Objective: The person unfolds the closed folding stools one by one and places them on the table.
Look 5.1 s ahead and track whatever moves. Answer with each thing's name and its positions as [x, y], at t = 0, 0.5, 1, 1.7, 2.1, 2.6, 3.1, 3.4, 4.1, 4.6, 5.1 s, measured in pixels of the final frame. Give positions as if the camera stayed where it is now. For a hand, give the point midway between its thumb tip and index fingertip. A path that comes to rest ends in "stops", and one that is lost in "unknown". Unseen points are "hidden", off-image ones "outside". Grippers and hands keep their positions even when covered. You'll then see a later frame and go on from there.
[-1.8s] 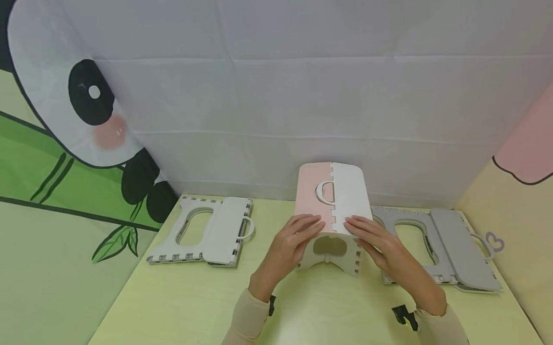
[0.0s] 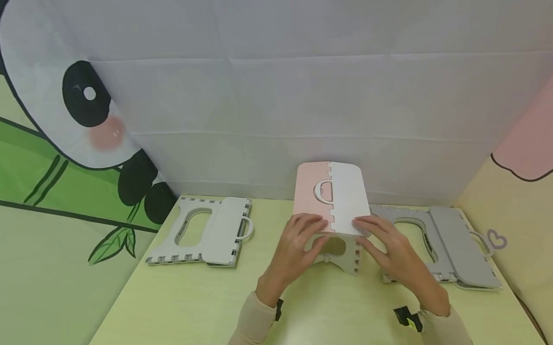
left hand: [320, 231] [338, 235] [358, 242] [380, 255] [390, 262] [402, 272] [406, 273] [405, 272] [406, 270] [409, 270] [414, 272]
right hand: [348, 231] [367, 227] [382, 227] [394, 229] [401, 231] [408, 234] [417, 235] [422, 236] [435, 239] [445, 241] [456, 242]

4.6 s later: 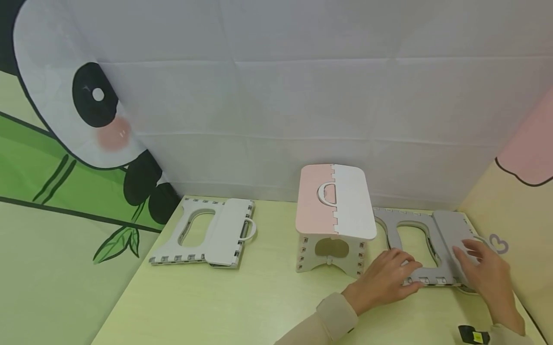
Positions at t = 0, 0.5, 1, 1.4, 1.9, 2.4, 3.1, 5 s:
left hand: [413, 274] [417, 275] [420, 276] [421, 276] [423, 277] [429, 279] [419, 275] [410, 281]
right hand: [448, 245] [460, 246] [469, 249] [475, 250] [480, 254] [481, 257] [483, 259] unknown

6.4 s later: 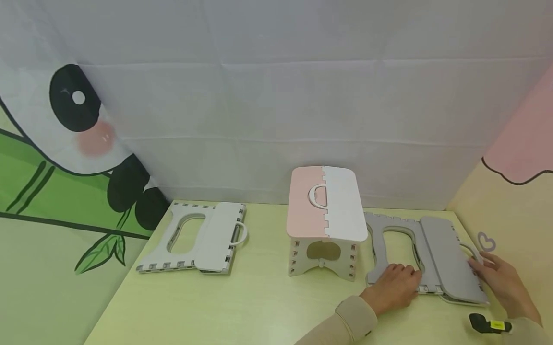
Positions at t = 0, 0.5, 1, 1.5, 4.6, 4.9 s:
grey folding stool: [428, 255] [428, 255] [427, 255] [428, 255] [442, 257] [443, 256]

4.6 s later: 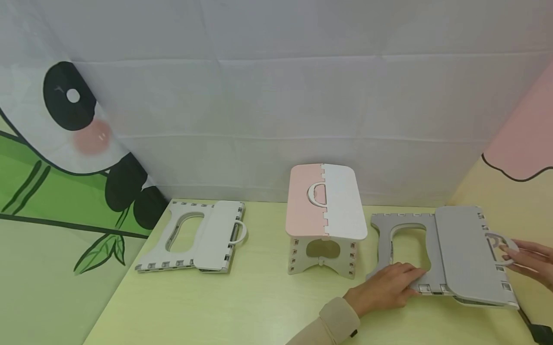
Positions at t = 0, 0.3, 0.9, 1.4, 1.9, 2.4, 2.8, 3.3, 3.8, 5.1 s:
right hand: [497, 245] [500, 243] [503, 242] [506, 237] [505, 232] [504, 229] [503, 226] [499, 223] [494, 218] [478, 212]

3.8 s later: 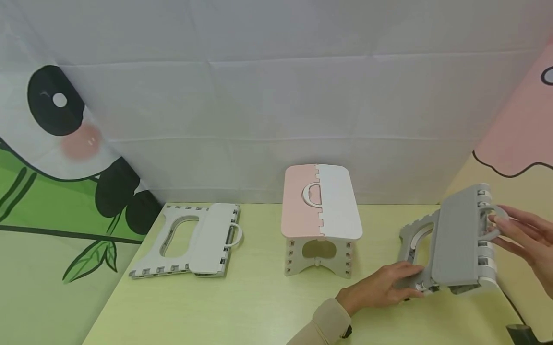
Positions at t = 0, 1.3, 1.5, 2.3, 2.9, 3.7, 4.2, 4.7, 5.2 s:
right hand: [488, 214] [471, 209] [470, 207] [463, 204] [454, 202] [458, 209] [464, 221] [456, 231] [453, 238]

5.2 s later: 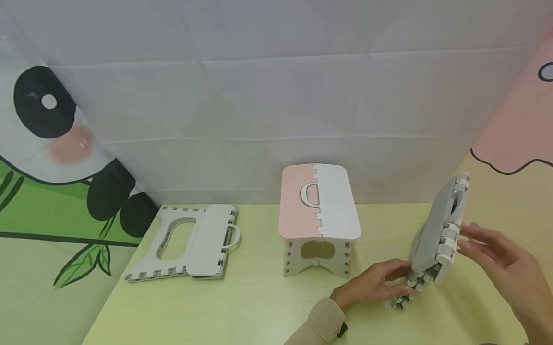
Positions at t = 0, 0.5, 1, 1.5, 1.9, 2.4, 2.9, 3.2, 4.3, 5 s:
right hand: [452, 236] [448, 247] [443, 255] [437, 265] [432, 268] [426, 273] [422, 273] [417, 275] [410, 278] [408, 279]

